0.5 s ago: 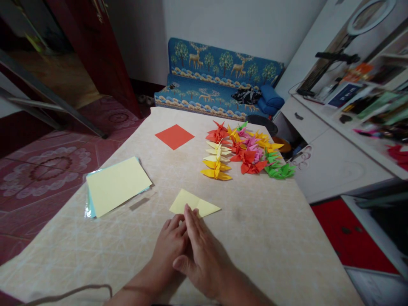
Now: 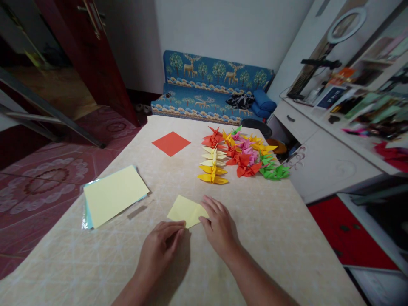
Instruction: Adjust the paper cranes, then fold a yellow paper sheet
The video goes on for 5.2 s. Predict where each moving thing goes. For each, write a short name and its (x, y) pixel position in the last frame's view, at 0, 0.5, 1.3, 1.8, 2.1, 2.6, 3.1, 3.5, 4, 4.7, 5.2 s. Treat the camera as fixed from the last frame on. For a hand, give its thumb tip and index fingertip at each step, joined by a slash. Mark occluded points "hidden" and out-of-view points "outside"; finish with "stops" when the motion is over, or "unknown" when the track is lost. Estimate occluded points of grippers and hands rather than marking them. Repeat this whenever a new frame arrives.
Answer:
folded pale yellow origami paper: (189, 211) (198, 211) (202, 187) (199, 200) (199, 215) (203, 214) (197, 214) (196, 211) (195, 212) (190, 215) (188, 210)
left hand: (183, 231)/(187, 228) (200, 186)/(204, 183) (181, 177)/(182, 172) (200, 198)/(199, 196) (201, 215)/(201, 200) (199, 214)/(203, 210) (194, 236)/(200, 218) (188, 224)/(194, 215) (187, 224)/(191, 210) (184, 225)/(194, 221) (185, 211)/(188, 205)
right hand: (204, 217)/(201, 202) (206, 214)/(204, 201) (205, 197)/(209, 200) (218, 194)/(219, 186) (214, 197)/(211, 190) (211, 221)/(209, 210) (218, 220)/(207, 218) (216, 221)/(210, 222) (216, 222)/(210, 222) (210, 225)/(200, 215) (205, 217)/(208, 201)

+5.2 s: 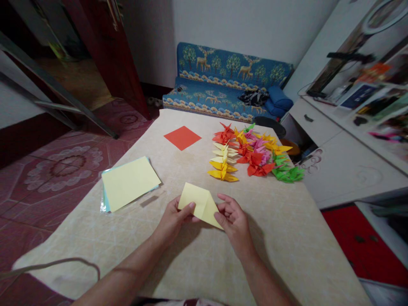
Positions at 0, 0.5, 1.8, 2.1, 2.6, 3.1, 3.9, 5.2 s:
folded pale yellow origami paper: (200, 204) (190, 219) (203, 228) (204, 224) (205, 212) (201, 212) stops
left hand: (196, 204)/(198, 199) (196, 211)/(200, 206) (194, 261)/(204, 247) (197, 242)/(207, 238) (196, 235)/(205, 229) (195, 238)/(204, 230) (195, 237)/(203, 226) (198, 239)/(206, 227)
right hand: (216, 212)/(218, 197) (222, 220)/(218, 197) (219, 234)/(219, 234) (218, 223)/(218, 226) (221, 215)/(219, 219) (211, 205)/(208, 206) (210, 204)/(207, 203) (210, 204)/(208, 198)

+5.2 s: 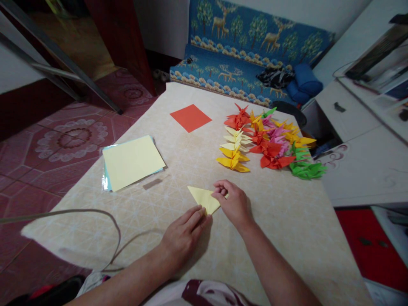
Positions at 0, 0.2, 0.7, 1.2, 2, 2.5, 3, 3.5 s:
right hand: (216, 193)/(215, 187) (216, 192)/(215, 187) (217, 192)/(215, 189) (214, 192)/(211, 191) (211, 183)/(206, 182) (203, 168)/(201, 162) (201, 187)/(201, 166) (200, 183)/(197, 168)

